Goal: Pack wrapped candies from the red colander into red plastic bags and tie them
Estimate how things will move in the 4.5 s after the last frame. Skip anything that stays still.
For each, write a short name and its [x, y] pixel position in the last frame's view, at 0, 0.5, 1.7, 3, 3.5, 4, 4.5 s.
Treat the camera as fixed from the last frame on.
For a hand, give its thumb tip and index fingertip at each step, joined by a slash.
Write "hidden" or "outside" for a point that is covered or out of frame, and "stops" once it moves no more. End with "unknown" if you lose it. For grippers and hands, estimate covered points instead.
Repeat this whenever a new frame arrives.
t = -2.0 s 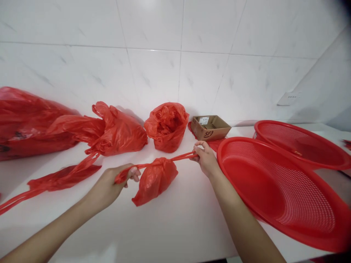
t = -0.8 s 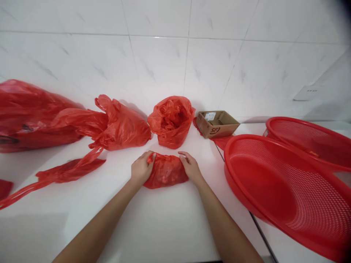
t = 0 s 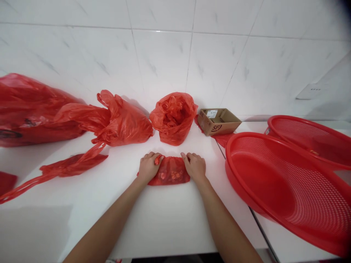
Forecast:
small red plastic bag: [169, 171] [164, 171] hidden [58, 165] [64, 168] [88, 157] [88, 157]
left hand: [161, 157]/[162, 158] [145, 159]/[145, 166] unknown
right hand: [182, 154]/[185, 161] [192, 151]/[193, 161] [192, 151]/[193, 151] [188, 153]/[190, 153] [188, 153]/[189, 154] [186, 165]/[186, 166] [258, 240]/[249, 239]

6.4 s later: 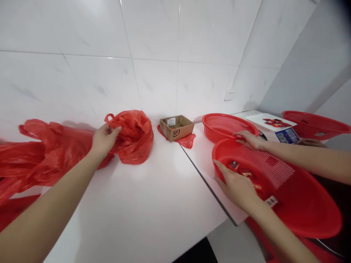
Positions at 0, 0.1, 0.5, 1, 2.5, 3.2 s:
small red plastic bag: hidden hidden [120, 129] [127, 123] [142, 194] [146, 190]
red plastic colander: [273, 186] [259, 177] [251, 174] stops
right hand: [218, 176]/[217, 162] [202, 168]/[201, 154] [127, 141]/[128, 128] [136, 114]/[133, 118] [153, 190]/[148, 192] [164, 203]/[156, 189]

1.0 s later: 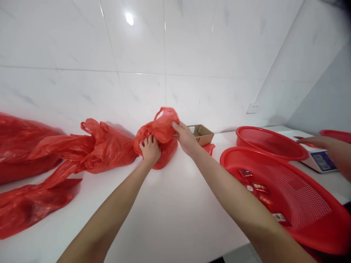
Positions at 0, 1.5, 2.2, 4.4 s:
small red plastic bag: [163, 127] [167, 193] [167, 191] [186, 197]
dark red wrapped candy: [246, 173] [246, 173] [246, 173] [219, 144]
left hand: [158, 146]/[157, 136] [156, 184]/[155, 178] [153, 178]/[158, 181] [167, 200]/[166, 177]
right hand: [173, 121]/[168, 123] [176, 191]/[171, 192] [184, 207]/[176, 192] [211, 153]/[212, 152]

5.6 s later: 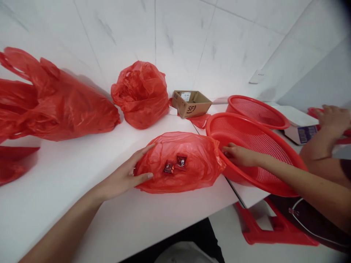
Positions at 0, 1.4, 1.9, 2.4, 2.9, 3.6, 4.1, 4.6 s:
small red plastic bag: [178, 163] [180, 161] [179, 160] [178, 159] [178, 160] [170, 159] [176, 161] [177, 158]
red plastic colander: [253, 150] [253, 150] [253, 150] [253, 150] [254, 154] [265, 157] [275, 163] [275, 163]
red candy with orange lettering: hidden hidden [227, 127] [177, 162] [177, 162] [177, 162] [177, 162] hidden
red candy with white label: hidden hidden [234, 125] [152, 173] [152, 173] [152, 173] [152, 173] hidden
left hand: [153, 172]/[155, 144] [148, 167]/[151, 150] [148, 168]/[149, 147] [149, 169]/[149, 146] [148, 167]/[149, 145] [150, 159]/[145, 139] [143, 173]/[130, 181] unknown
right hand: [228, 158]/[226, 156] [291, 105]/[283, 109] [225, 141]/[225, 142] [210, 123]/[208, 123] [218, 123]/[218, 123] [240, 199]/[230, 174] [209, 164]/[212, 147] [225, 79]/[229, 67]

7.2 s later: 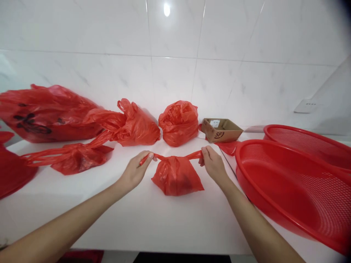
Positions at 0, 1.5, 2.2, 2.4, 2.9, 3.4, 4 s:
small red plastic bag: [177, 175] [180, 168] [185, 168] [184, 168] [186, 169] [97, 180] [75, 163]
left hand: [153, 154]/[155, 162] [166, 156]/[166, 158] [160, 156]/[158, 161] [170, 146]/[172, 143] [178, 161]/[181, 157] [101, 166]/[98, 167] [66, 151]/[70, 146]
right hand: [203, 148]/[202, 157] [194, 155]/[197, 158] [201, 153]/[206, 157] [201, 153]/[205, 156] [206, 148]/[209, 152] [202, 151]/[205, 153] [201, 153]/[204, 154]

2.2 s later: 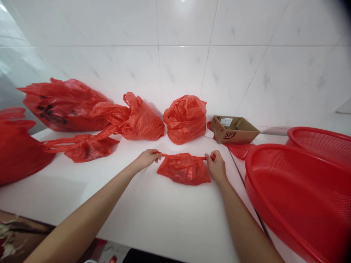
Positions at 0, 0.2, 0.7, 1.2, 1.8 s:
small red plastic bag: [185, 169] [184, 169] [185, 171] [97, 172] [84, 152]
left hand: [161, 153]/[159, 159] [171, 144]/[174, 141] [179, 160]/[183, 157] [98, 159]/[98, 160] [73, 142]/[79, 137]

